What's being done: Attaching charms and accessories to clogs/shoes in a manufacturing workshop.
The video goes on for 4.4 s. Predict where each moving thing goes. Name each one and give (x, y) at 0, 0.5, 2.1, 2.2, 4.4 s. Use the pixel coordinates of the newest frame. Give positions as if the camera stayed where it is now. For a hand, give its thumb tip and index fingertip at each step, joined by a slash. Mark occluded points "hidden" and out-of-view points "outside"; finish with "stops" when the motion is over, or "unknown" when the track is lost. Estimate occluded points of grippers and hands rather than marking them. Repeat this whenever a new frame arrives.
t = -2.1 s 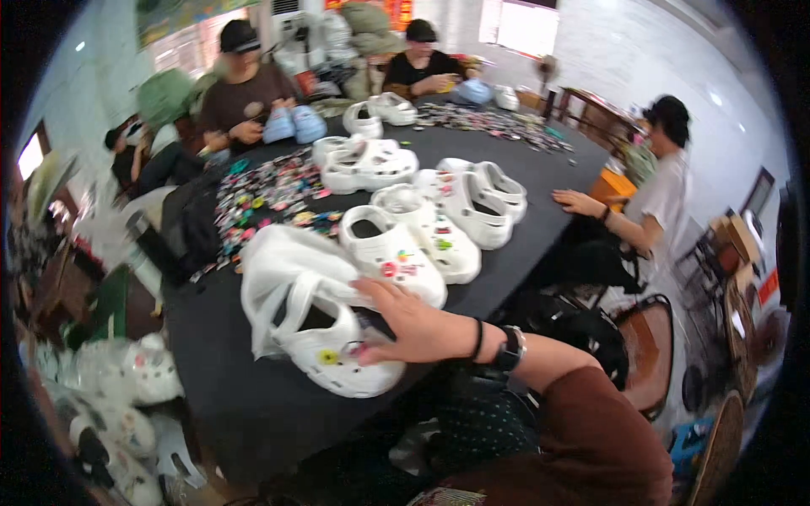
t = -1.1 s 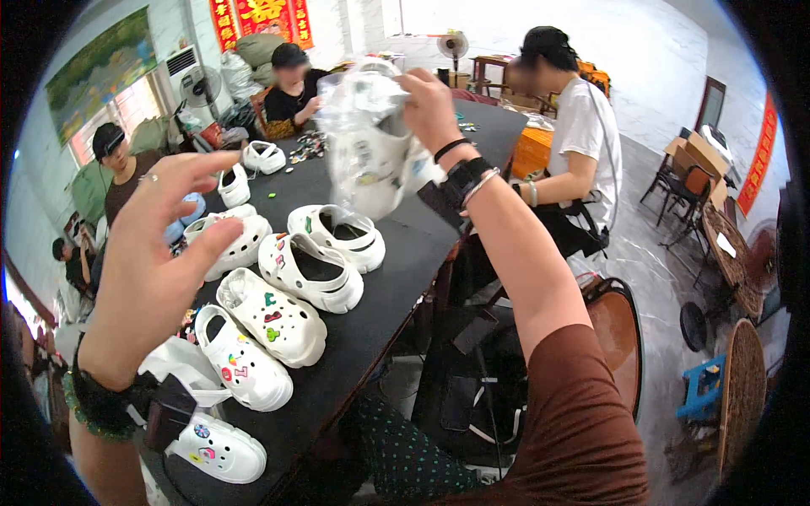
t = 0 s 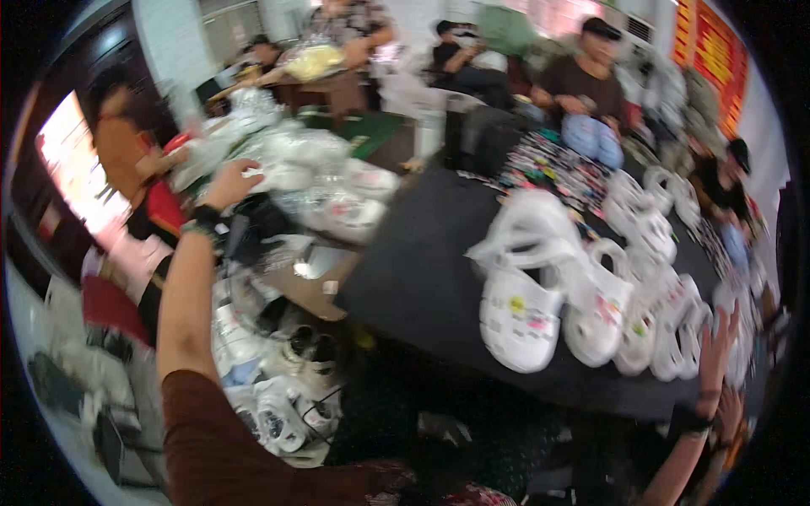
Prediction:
clear plastic bag with a white clog: (301, 149) (301, 149) (327, 140) (329, 141) hidden
left hand: (266, 178)/(259, 167) (248, 188)/(220, 179) (337, 136)/(334, 131) (337, 134)/(333, 132) unknown
right hand: (711, 333)/(722, 313) (430, 350)/(430, 315) (411, 345)/(421, 311) (411, 344)/(422, 310) (765, 308)/(775, 299)

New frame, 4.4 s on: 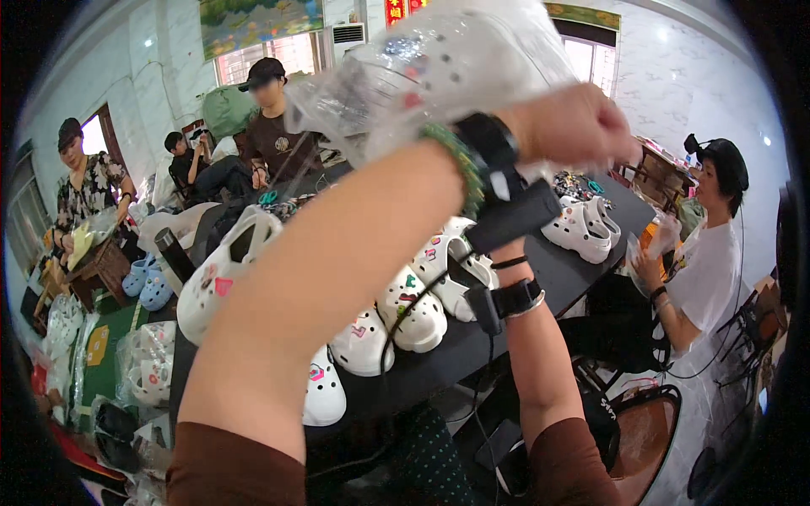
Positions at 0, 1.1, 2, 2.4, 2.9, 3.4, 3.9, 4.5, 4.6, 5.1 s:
clear plastic bag with a white clog: (437, 76) (401, 215) (391, 212) (363, 114) (510, 145) (527, 160) hidden hidden hidden hidden
white clog with pink heart charm: (225, 272) (264, 266) (264, 266) (275, 245) (417, 175) (317, 231) stops
white clog with sunflower charm: (320, 390) (320, 390) (281, 398) (281, 399) (279, 402) (286, 395) (269, 395) (239, 415) (238, 418) (281, 411)
frosted white bag: (256, 319) (256, 319) (256, 319) (256, 319) (256, 319) (256, 319) (256, 319) (189, 342) (183, 346) (177, 344)
left hand: (637, 156)/(613, 168) (371, 304)/(373, 291) (269, 398)/(266, 369) (264, 406)/(261, 379) (255, 408)/(251, 381) (270, 404)/(265, 375) (240, 411)/(228, 392) (213, 449)/(198, 426) (204, 442)/(184, 422) (180, 415)/(181, 407)
right hand: (507, 176)/(521, 155) (541, 196)/(536, 178) (393, 225)/(389, 220) (421, 123)/(418, 113) (529, 166)/(529, 152) (532, 184)/(553, 167) (439, 215)/(428, 191) (266, 458)/(232, 406) (260, 466)/(225, 410) (307, 441)/(291, 384)

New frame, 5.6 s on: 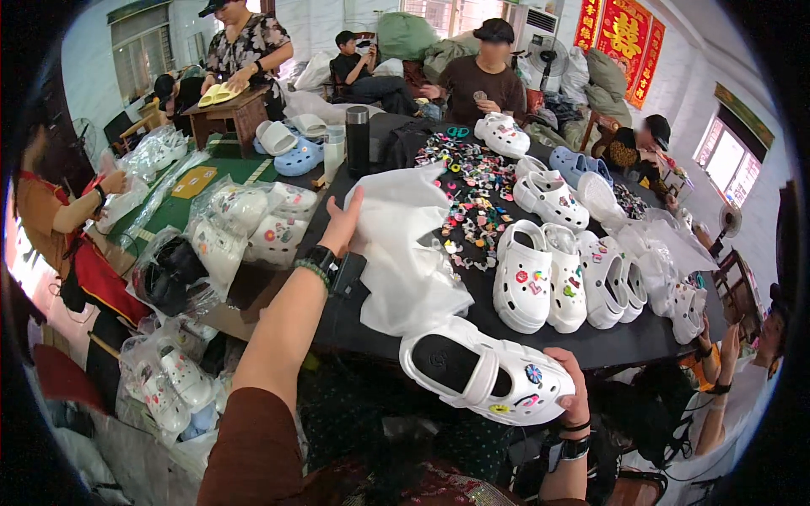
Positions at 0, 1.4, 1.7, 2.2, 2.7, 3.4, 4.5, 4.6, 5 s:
white clog with sunflower charm: (487, 373) (535, 189) (467, 240) (438, 291) (421, 299) (479, 356) (389, 318) stops
white clog with banana charm: (396, 239) (396, 239) (396, 239) (396, 239) (396, 239) (446, 258) (355, 266) (354, 265) (349, 262)
frosted white bag: (402, 247) (106, 327) (111, 343) (93, 216) (152, 205) stops
left hand: (361, 189)/(334, 202) (65, 363)/(62, 357) (88, 382)/(81, 378) (61, 218)/(67, 217) (220, 241)/(213, 230) (460, 302)/(467, 269) (323, 277)/(326, 257) (346, 296)/(343, 274) (372, 296)/(361, 275)
right hand: (562, 399)/(549, 350) (587, 234)/(579, 213) (537, 263)/(523, 255) (497, 319)/(496, 291) (441, 347)/(474, 313) (543, 330)/(547, 308) (450, 278)/(444, 278) (449, 278)/(445, 277) (434, 297)/(448, 274)

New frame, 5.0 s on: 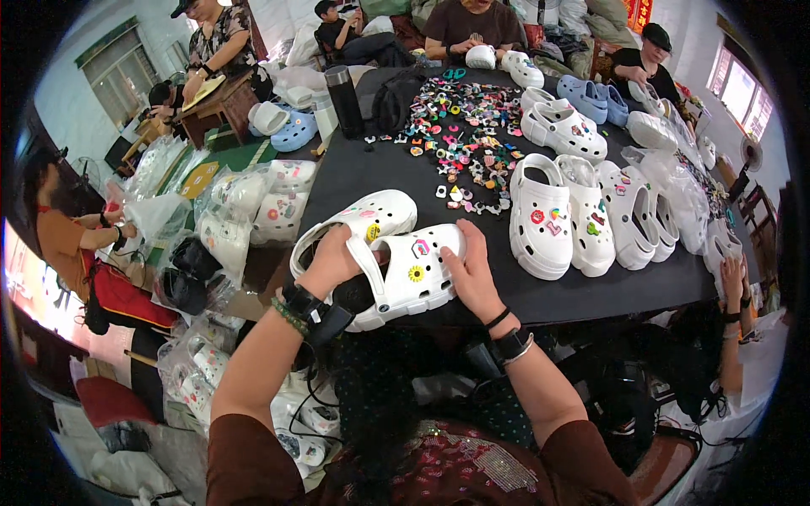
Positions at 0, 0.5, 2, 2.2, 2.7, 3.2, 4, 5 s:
white clog with sunflower charm: (402, 276) (410, 286) (374, 288) stops
white clog with banana charm: (361, 225) (369, 229) (347, 232) (345, 233) (355, 227) (352, 219) (344, 224) (340, 215)
left hand: (381, 258)/(368, 237) (373, 283)/(384, 256) (352, 271)/(355, 252) (343, 281)/(359, 242) (355, 225)/(355, 241) (364, 214)/(373, 206) (368, 236)/(377, 225) (374, 234)/(376, 212)
right hand: (446, 251)/(460, 224) (438, 287)/(459, 244) (474, 200)/(481, 187) (477, 189)/(482, 187) (456, 174)/(462, 172) (399, 220)/(398, 212) (395, 226)/(394, 215) (387, 231)/(384, 178)

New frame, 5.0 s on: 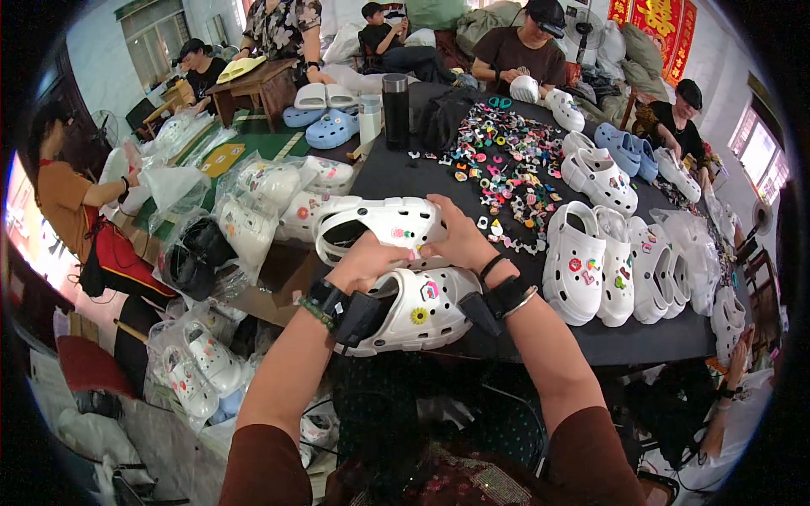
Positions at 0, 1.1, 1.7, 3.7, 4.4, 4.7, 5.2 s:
white clog with sunflower charm: (413, 311) (393, 309) (419, 309) (404, 288) (402, 287) (397, 285) (388, 281)
left hand: (414, 254)/(417, 232) (318, 219)/(327, 232) (417, 273)/(428, 280) (413, 273)/(420, 259) (417, 283)/(422, 268) (422, 274)/(425, 261) (380, 309)/(374, 283)
right hand: (425, 252)/(429, 198) (426, 312)/(427, 264) (460, 318)/(471, 254) (440, 289)/(442, 285) (442, 285)/(459, 227) (440, 280)/(454, 230) (413, 245)/(412, 212)

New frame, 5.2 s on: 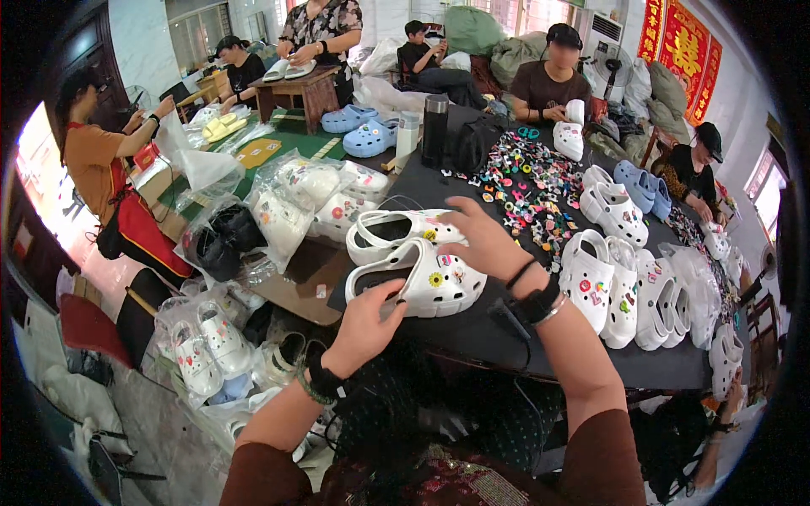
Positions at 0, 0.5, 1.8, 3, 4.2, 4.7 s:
white clog with sunflower charm: (418, 281) (404, 286) (551, 179) stops
white clog with banana charm: (402, 231) (409, 229) (547, 148) stops
white clog with red and letter L charms: (585, 278) (585, 278) (585, 278) (554, 286) (449, 314) (445, 308)
white clog with cactus charm: (620, 292) (620, 292) (620, 292) (599, 240) (459, 255) (459, 255)
left hand: (405, 307)/(403, 282) (332, 288)/(333, 269) (396, 293)/(396, 275) (397, 290)/(397, 275) (457, 314)/(443, 299) (467, 295)/(464, 292)
right hand: (442, 252)/(444, 223) (400, 244)/(403, 237) (609, 204)/(611, 196) (588, 279)/(578, 271) (490, 367)/(509, 308) (489, 347)/(503, 293)

